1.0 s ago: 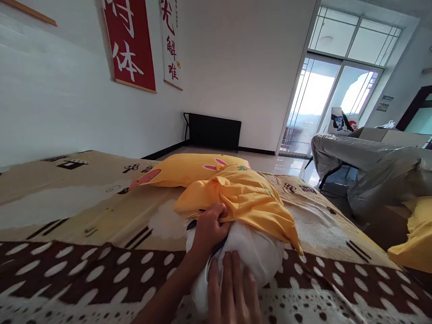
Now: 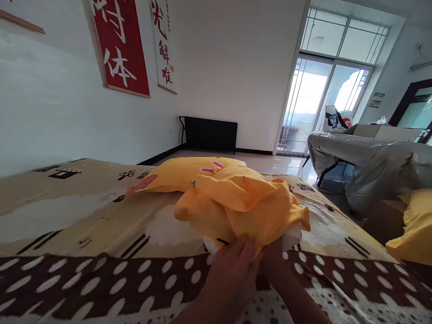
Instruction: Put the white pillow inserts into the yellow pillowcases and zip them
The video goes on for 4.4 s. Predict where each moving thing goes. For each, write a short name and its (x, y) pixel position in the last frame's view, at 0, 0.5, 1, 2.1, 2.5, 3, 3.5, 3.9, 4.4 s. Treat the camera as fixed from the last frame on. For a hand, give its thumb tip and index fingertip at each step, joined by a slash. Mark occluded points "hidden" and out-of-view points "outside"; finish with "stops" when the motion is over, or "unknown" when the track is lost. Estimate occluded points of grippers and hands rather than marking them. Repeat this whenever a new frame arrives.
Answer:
white pillow insert: (244, 241) (249, 236) (245, 238) (269, 214) (265, 223) (269, 223) (276, 223) (282, 222) (275, 224)
yellow pillowcase: (243, 205) (247, 196) (243, 197) (277, 179) (270, 183) (266, 174) (260, 162) (264, 163) (252, 173)
left hand: (254, 251)/(254, 263) (235, 217)/(236, 214) (213, 220)/(221, 221) (251, 243)/(255, 242) (238, 219)/(252, 221) unknown

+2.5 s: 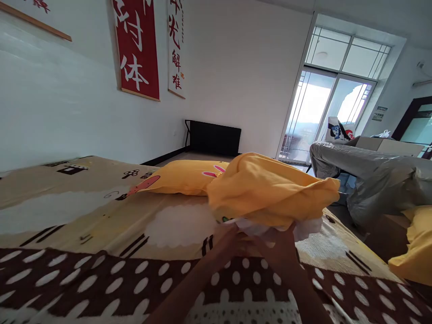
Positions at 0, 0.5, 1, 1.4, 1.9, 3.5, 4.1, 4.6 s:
white pillow insert: (265, 230) (269, 231) (276, 231) (282, 230) (275, 232) (253, 235) (240, 230) (238, 221)
yellow pillowcase: (271, 191) (268, 182) (263, 169) (266, 170) (254, 179) (189, 250) (184, 256) (210, 262)

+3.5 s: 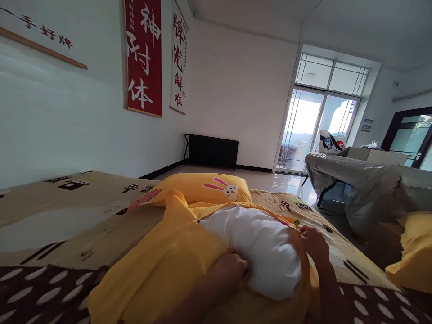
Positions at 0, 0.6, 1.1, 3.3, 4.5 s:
white pillow insert: (253, 245) (241, 238) (239, 230) (256, 245) (247, 256)
yellow pillowcase: (192, 261) (189, 264) (214, 270) (255, 209) (230, 217)
left hand: (249, 273)/(245, 283) (260, 288)/(260, 288) (229, 244)/(228, 248) (187, 211)/(181, 200) (196, 266)/(197, 251)
right hand: (299, 234)/(298, 236) (273, 282)/(257, 261) (278, 252)/(287, 262) unknown

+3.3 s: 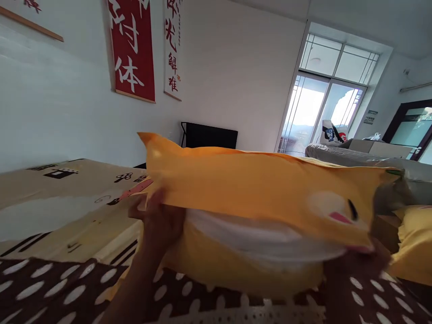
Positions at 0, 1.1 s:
white pillow insert: (253, 241) (243, 252)
yellow pillowcase: (253, 202) (226, 211)
left hand: (177, 204)/(170, 192) (187, 264)/(188, 247)

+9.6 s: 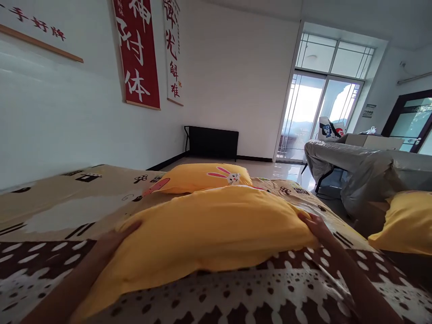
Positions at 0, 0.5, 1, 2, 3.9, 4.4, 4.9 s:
white pillow insert: (216, 232) (230, 206) (229, 213) (235, 180) (226, 184) (232, 203) (227, 207)
yellow pillowcase: (216, 232) (220, 255) (218, 261) (232, 236) (209, 229) (221, 248) (221, 261)
right hand: (292, 217)/(293, 222) (300, 259)/(294, 254) (316, 255)/(321, 257) (287, 183)/(294, 188) (286, 197)/(287, 195) (270, 223)/(273, 219) (237, 222)/(241, 221)

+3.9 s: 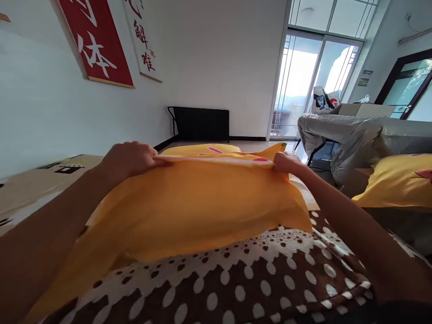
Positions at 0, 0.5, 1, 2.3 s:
white pillow insert: (216, 162) (224, 180) (220, 184) (224, 183)
yellow pillowcase: (203, 205) (217, 221) (218, 231) (222, 224)
left hand: (172, 163)/(149, 166) (191, 190)/(192, 192) (232, 195)/(227, 201) (228, 182)/(230, 180)
right hand: (276, 168)/(277, 167) (262, 194)/(265, 191) (230, 197)/(234, 196) (252, 182)/(249, 183)

